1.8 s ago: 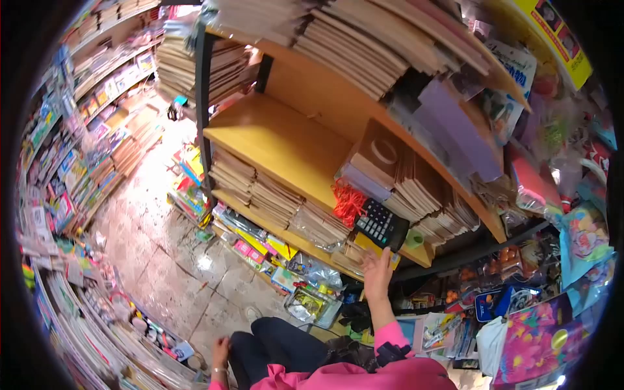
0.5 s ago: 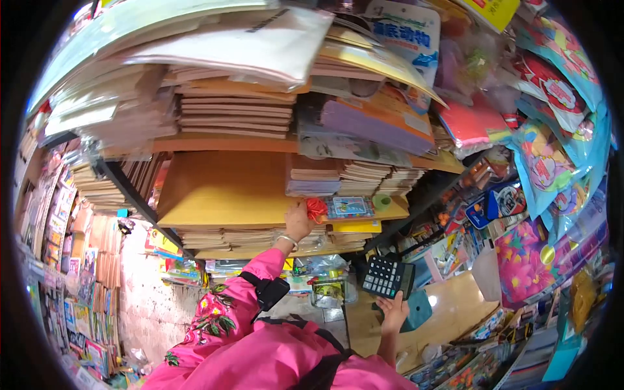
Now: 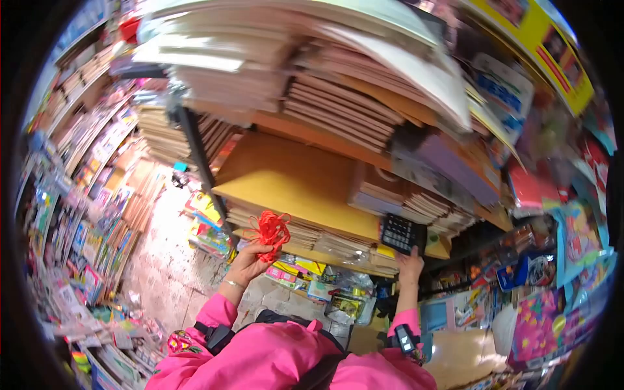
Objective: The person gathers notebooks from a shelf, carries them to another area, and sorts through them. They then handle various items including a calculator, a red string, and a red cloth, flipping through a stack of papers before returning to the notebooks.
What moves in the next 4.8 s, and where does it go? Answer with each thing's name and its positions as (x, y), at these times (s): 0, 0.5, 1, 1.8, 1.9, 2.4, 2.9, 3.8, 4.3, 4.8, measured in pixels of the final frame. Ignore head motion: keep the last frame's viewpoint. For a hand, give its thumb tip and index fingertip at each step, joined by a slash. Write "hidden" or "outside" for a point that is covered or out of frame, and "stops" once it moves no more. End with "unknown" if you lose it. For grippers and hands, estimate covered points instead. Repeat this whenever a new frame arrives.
red string bundle: (271, 232) (226, 243) (209, 241) (120, 215) (111, 203) (122, 154) (105, 104) (131, 8) outside hidden
white cardboard compass box: hidden hidden hidden (171, 5) (171, 5) (171, 5) (171, 5) (153, 10) (160, 1) outside
left hand: (270, 247)/(277, 233) (228, 263)/(232, 237) (213, 262)/(204, 233) (113, 225)/(119, 217) (109, 204)/(117, 197) (105, 162)/(116, 157) (101, 135)/(112, 136) (101, 138)/(108, 138) (114, 140)/(123, 145) (119, 143)/(128, 149)
right hand: (414, 248)/(410, 250) (406, 259)/(398, 255) (199, 250)/(194, 244) (115, 221)/(118, 214) (110, 210)/(109, 194) (116, 159)/(119, 150) (100, 115)/(106, 105) (124, 17)/(139, 7) (137, 12)/(138, 6) outside

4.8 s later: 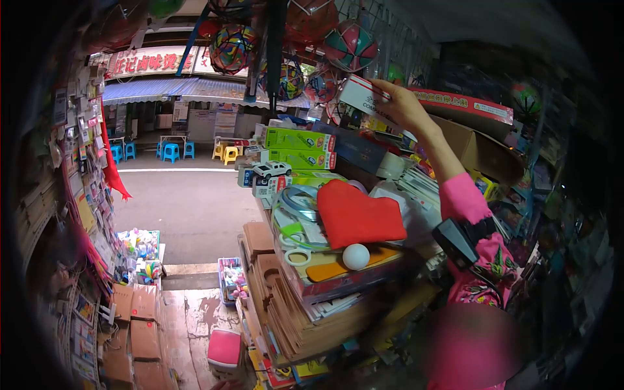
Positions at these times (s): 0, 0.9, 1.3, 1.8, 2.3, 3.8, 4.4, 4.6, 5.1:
white cardboard compass box: (363, 96) (379, 133) stops
red cloth: (358, 215) (358, 215) (359, 218) (367, 222) (383, 232) stops
green plastic propeller ring: (293, 231) (293, 231) (293, 231) (293, 231) (293, 231) (381, 163) (351, 189) stops
white ping-pong ball: (356, 256) (356, 256) (356, 256) (356, 256) (356, 256) (356, 256) (346, 285) (342, 294) hidden
silver-blue plastic ring: (300, 202) (300, 202) (300, 202) (300, 202) (300, 202) (401, 139) (388, 151) (384, 155) (374, 164)
left hand: (226, 382)/(236, 380) (229, 384)/(238, 382) (238, 337)/(245, 332) (219, 291)/(230, 293) (213, 284)/(224, 289) (309, 226)/(323, 215) (323, 241)/(333, 226) (321, 239)/(335, 229) (316, 248)/(337, 232)
right hand: (378, 107)/(372, 84) (314, 151)/(306, 124) (324, 205)/(309, 172) (352, 210)/(337, 200) (297, 232)/(303, 190) (393, 149)/(398, 146) (299, 271)/(302, 258) (337, 252)/(326, 265) (426, 133)/(429, 144)

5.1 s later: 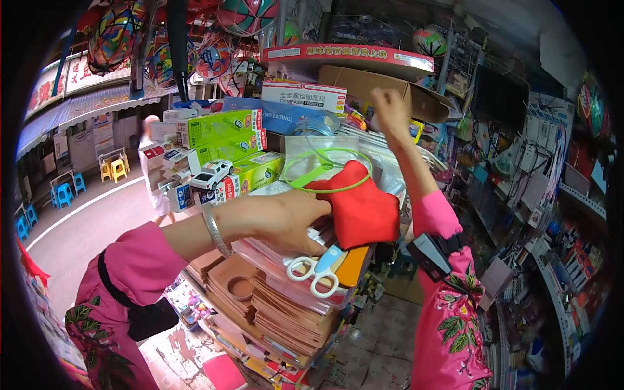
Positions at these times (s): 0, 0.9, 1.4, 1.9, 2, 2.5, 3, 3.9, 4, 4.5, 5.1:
red cloth: (361, 205) (362, 201) (335, 184) (345, 174) (347, 171) (339, 172) (327, 202) (343, 211) (357, 211) stops
green plastic propeller ring: (326, 169) (344, 153) (331, 152) (344, 142) (352, 137) (346, 132) (284, 194) (289, 218) stops
stack of small illustrated booklets: (317, 237) (279, 230) (302, 252) (276, 215) (273, 207) (262, 149) (164, 238) (305, 384) (321, 384) outside outside
silver-blue plastic ring: (317, 132) (342, 127) (340, 133) (352, 130) (357, 129) hidden hidden hidden hidden hidden hidden
left hand: (319, 249)/(325, 221) (317, 230)/(337, 207) (316, 242)/(327, 219) (303, 198)/(331, 192) (300, 192)/(328, 190) (244, 114)/(298, 81) (104, 236)/(99, 186) outside/(279, 382) outside/(296, 384) outside (406, 385)/(408, 383)
right hand: (375, 92)/(373, 101) (352, 223)/(344, 183) (351, 205)/(338, 175) (356, 194)/(347, 165) (360, 187)/(352, 159) (357, 186)/(344, 158) (307, 222)/(296, 200) (375, 265)/(366, 229) (411, 307)/(402, 274) (420, 389)/(396, 385) (428, 385)/(424, 374)

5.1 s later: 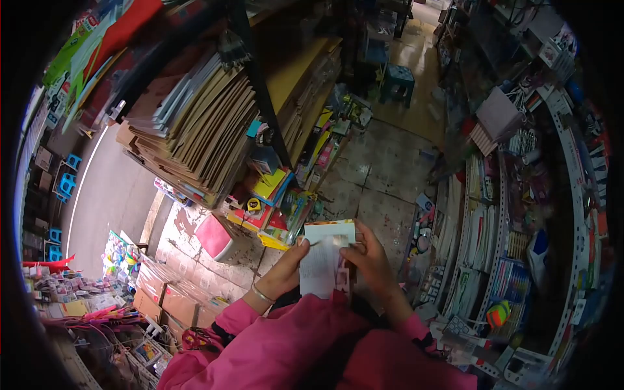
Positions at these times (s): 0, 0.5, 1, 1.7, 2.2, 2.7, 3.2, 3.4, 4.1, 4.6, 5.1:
stack of small illustrated booklets: (328, 257) (359, 163) (366, 96) (380, 85) (371, 87) (358, 109) (345, 111) (336, 81) (304, 48) (314, 34) hidden
left hand: (307, 240)/(326, 236) (347, 189)/(351, 185) (354, 136)/(352, 135) (365, 128)/(350, 123) (339, 123)/(344, 125) (324, 131)/(327, 130) (311, 148)/(313, 145) (304, 138)/(302, 140) (338, 173)/(335, 176) (325, 234)/(321, 230) (267, 305)/(265, 297)
right hand: (344, 247)/(351, 225) (371, 186)/(366, 180) (373, 133)/(372, 118) (381, 104)/(375, 92) (367, 113)/(358, 114) (357, 134)/(348, 130) (353, 141)/(343, 144) (341, 102)/(334, 101) (309, 49)/(306, 45) (279, 107)/(267, 103) (137, 58)/(113, 48)

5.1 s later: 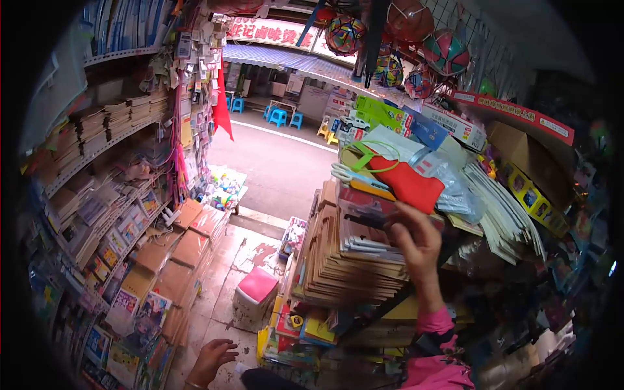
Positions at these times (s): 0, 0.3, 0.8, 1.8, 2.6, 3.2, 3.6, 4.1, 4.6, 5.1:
red cloth: (408, 183) (385, 167) (404, 176) hidden hidden (399, 176) stops
green plastic propeller ring: (371, 157) (365, 155) (396, 157) (350, 136) (366, 154) (379, 171) stops
green carton: (382, 112) (382, 112) (382, 112) (381, 101) (380, 94) stops
left hand: (225, 345)/(230, 343) (228, 289)/(234, 291) (266, 214)/(271, 218) (345, 126)/(352, 122) (351, 120)/(356, 116) (351, 120)/(357, 116) unknown
right hand: (392, 230)/(395, 206) (383, 168)/(386, 148) (403, 168)/(404, 157) (341, 133)/(347, 121) (357, 152)/(359, 145) (341, 145)/(345, 133) (342, 143)/(347, 133) (340, 142)/(338, 130) (338, 144)/(339, 133) (352, 140)/(348, 124)

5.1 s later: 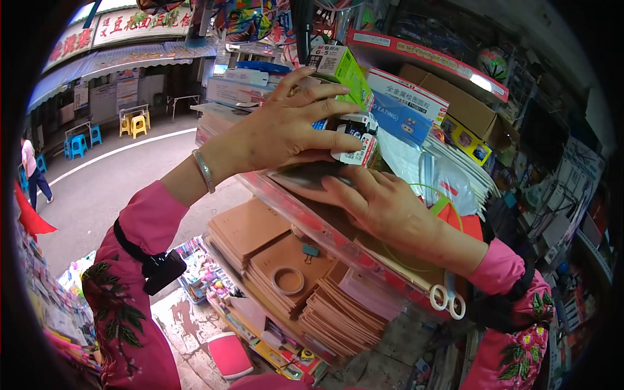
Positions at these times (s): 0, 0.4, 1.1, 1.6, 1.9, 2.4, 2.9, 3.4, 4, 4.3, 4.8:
stack of yellow and brown notebooks: (317, 185) (329, 181) (460, 133) (553, 116) (555, 225) (501, 355) outside outside (476, 389) (464, 361) (479, 321)
green carton: (343, 71) (339, 68) (352, 80) (389, 191) (389, 191) (389, 191) (389, 191) (389, 191) (389, 191) hidden hidden
left hand: (328, 156)/(354, 149) (322, 152)/(354, 144) (326, 161)/(355, 153) (340, 208)/(356, 192) (349, 224)/(367, 204) outside outside outside (438, 373)/(443, 381) (449, 357)/(453, 367) (454, 320)/(464, 328)
right hand: (352, 208)/(336, 181) (396, 196)/(390, 180) (523, 142)/(530, 131) (591, 179)/(591, 166) (585, 258)/(590, 249) (531, 369)/(535, 365) outside outside outside (476, 362)/(471, 367) (508, 315)/(500, 320)

